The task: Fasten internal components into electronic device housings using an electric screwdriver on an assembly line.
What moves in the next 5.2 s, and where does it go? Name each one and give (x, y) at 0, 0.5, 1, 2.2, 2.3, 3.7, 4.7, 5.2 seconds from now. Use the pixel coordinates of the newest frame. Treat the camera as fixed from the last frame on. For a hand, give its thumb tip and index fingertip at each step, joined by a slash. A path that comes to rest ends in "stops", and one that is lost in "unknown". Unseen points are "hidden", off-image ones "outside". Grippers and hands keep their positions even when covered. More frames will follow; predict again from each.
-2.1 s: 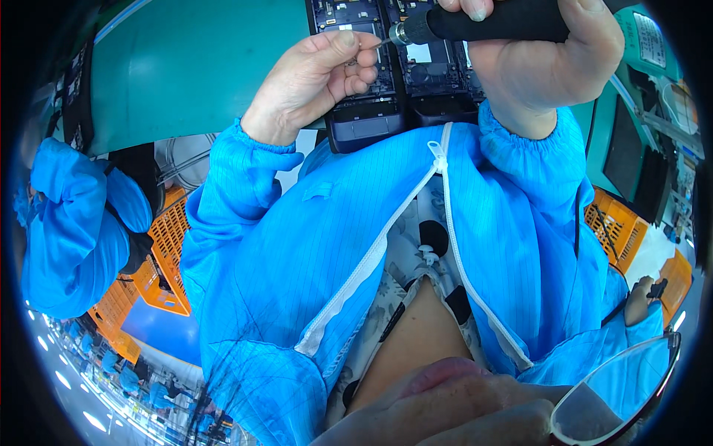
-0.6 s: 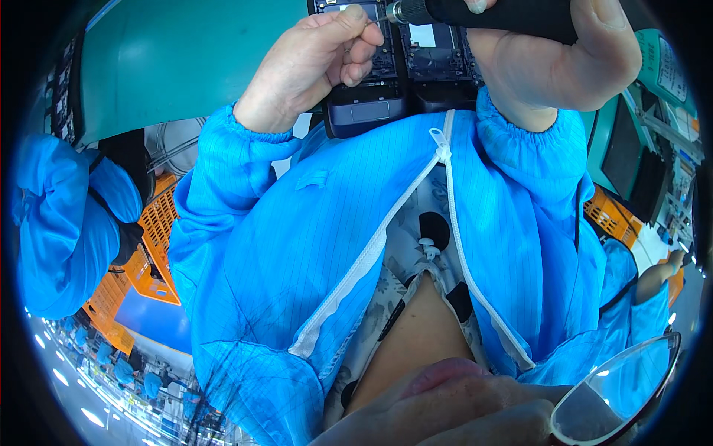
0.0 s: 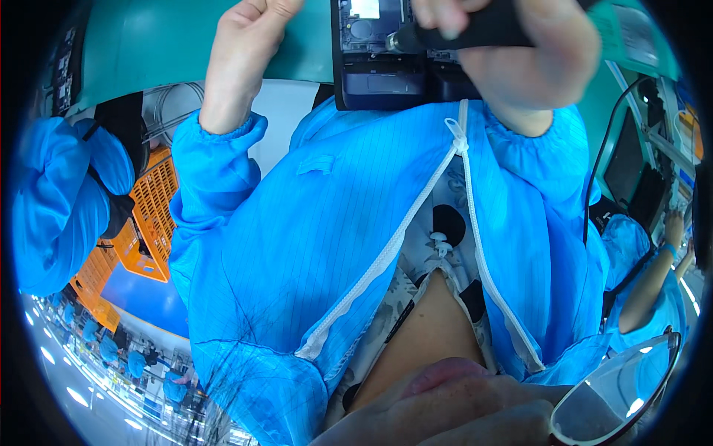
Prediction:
black and teal electric screwdriver: (507, 25) (465, 31) (452, 25) (656, 141) (652, 133) hidden outside outside
black mat with four device housings: (435, 39) (435, 39) (435, 39) (605, 100) (610, 94) stops
left hand: outside/(303, 12) (343, 33)/(323, 36) (354, 29)/(327, 32) (555, 50)/(540, 41) (544, 34)/(536, 32) outside outside outside
right hand: outside outside (361, 29)/outside (670, 137)/(671, 116) (669, 133)/(668, 111) unknown

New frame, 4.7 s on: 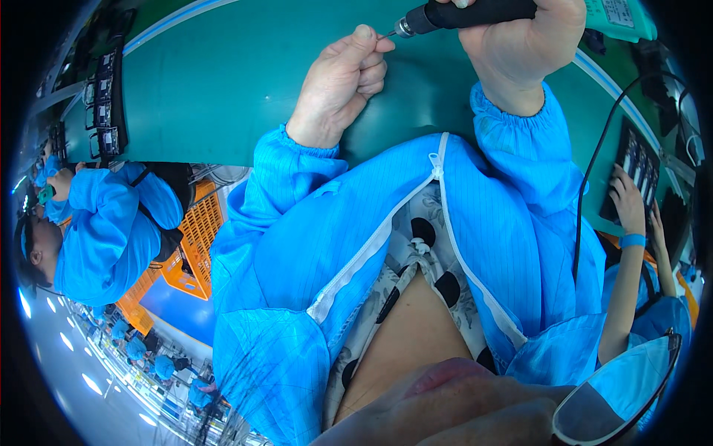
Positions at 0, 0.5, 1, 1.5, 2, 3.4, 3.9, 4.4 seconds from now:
black and teal electric screwdriver: (507, 9) (498, 19) outside outside outside outside (579, 60) (573, 67)
black mat with four device housings: (106, 103) (106, 103) (106, 103) (106, 103) (106, 103) (154, 67) (213, 62) (272, 41)
left hand: (363, 25)/(387, 48) (341, 25)/(393, 39) (339, 42)/(350, 26) (242, 50)/(244, 44) (160, 161)/(168, 167) (151, 132)/(156, 148) (278, 100)/(287, 117) (390, 54)/(401, 74)

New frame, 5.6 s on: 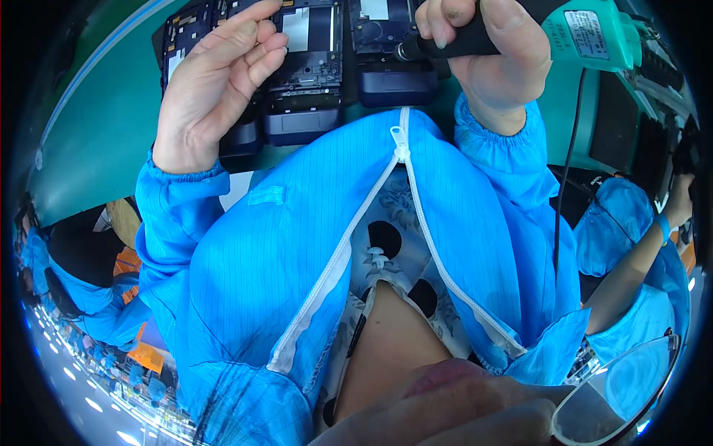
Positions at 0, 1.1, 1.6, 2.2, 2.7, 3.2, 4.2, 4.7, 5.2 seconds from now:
black and teal electric screwdriver: (501, 36) (423, 26) outside outside outside (336, 60) (324, 75) (309, 55) outside
left hand: (248, 25)/(275, 8) (252, 58)/(270, 61) (245, 46)/(279, 61) (228, 54)/(271, 65) (240, 53)/(277, 63) (189, 71)/(205, 53) (171, 80)/(184, 74) (156, 92)/(181, 104) (159, 102)/(201, 98)
right hand: (508, 2)/outside (402, 28)/outside unknown

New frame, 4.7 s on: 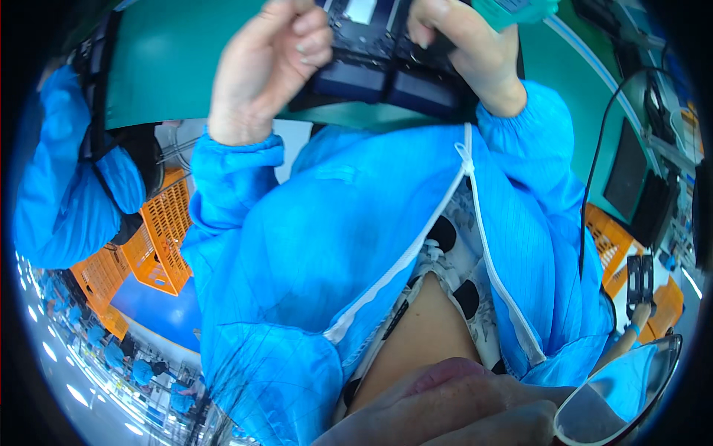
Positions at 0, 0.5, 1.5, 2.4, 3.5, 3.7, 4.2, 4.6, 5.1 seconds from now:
black and teal electric screwdriver: (462, 13) outside outside outside outside outside outside outside outside
left hand: outside/(298, 9) outside/(318, 14) outside/(325, 16) (208, 33)/(216, 27) (262, 23)/(276, 17) (254, 24)/(279, 23) (250, 22)/(281, 23) (251, 22)/(286, 31) (258, 24)/(287, 28)

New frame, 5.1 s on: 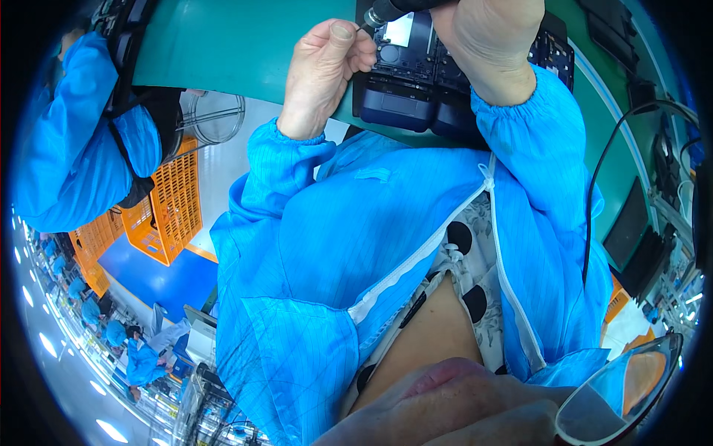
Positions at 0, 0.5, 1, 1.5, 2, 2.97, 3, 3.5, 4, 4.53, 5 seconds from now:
black and teal electric screwdriver: (429, 3) (439, 38) (432, 41) (439, 12) outside outside outside hidden outside outside outside
black mat with four device housings: (466, 61) (466, 61) (466, 61) (466, 61) (502, 70) (471, 48) (469, 32) stops
left hand: (341, 26)/(365, 36) (313, 21)/(319, 47) (318, 17)/(323, 39) outside outside outside outside outside/(188, 1) outside outside outside
right hand: outside outside (397, 14)/outside (377, 30)/(379, 5) (310, 31)/(321, 6) unknown

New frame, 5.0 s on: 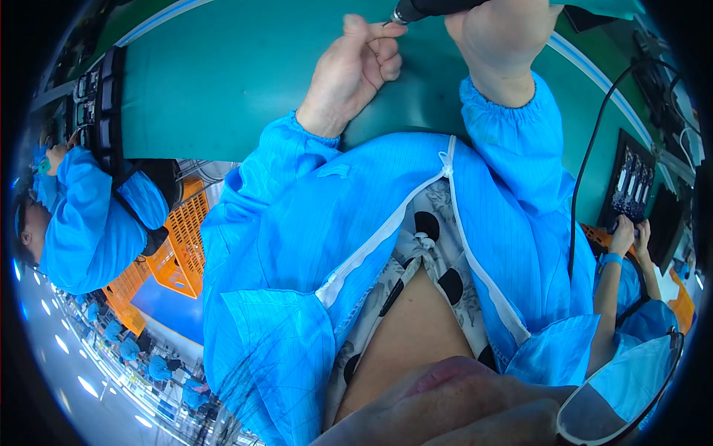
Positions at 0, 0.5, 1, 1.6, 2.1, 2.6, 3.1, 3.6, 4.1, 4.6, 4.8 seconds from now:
black and teal electric screwdriver: (446, 4) outside (557, 0) outside outside outside outside outside outside outside (523, 0)
left hand: (349, 16)/(401, 30) (386, 30)/(402, 19) (286, 36)/(296, 31) (134, 181)/(141, 179) (118, 176)/(125, 172) (129, 179)/(134, 181) (146, 182)/(152, 188) (170, 173)/(176, 181) (157, 176)/(160, 181) (107, 185)/(112, 168) (97, 180)/(103, 162)

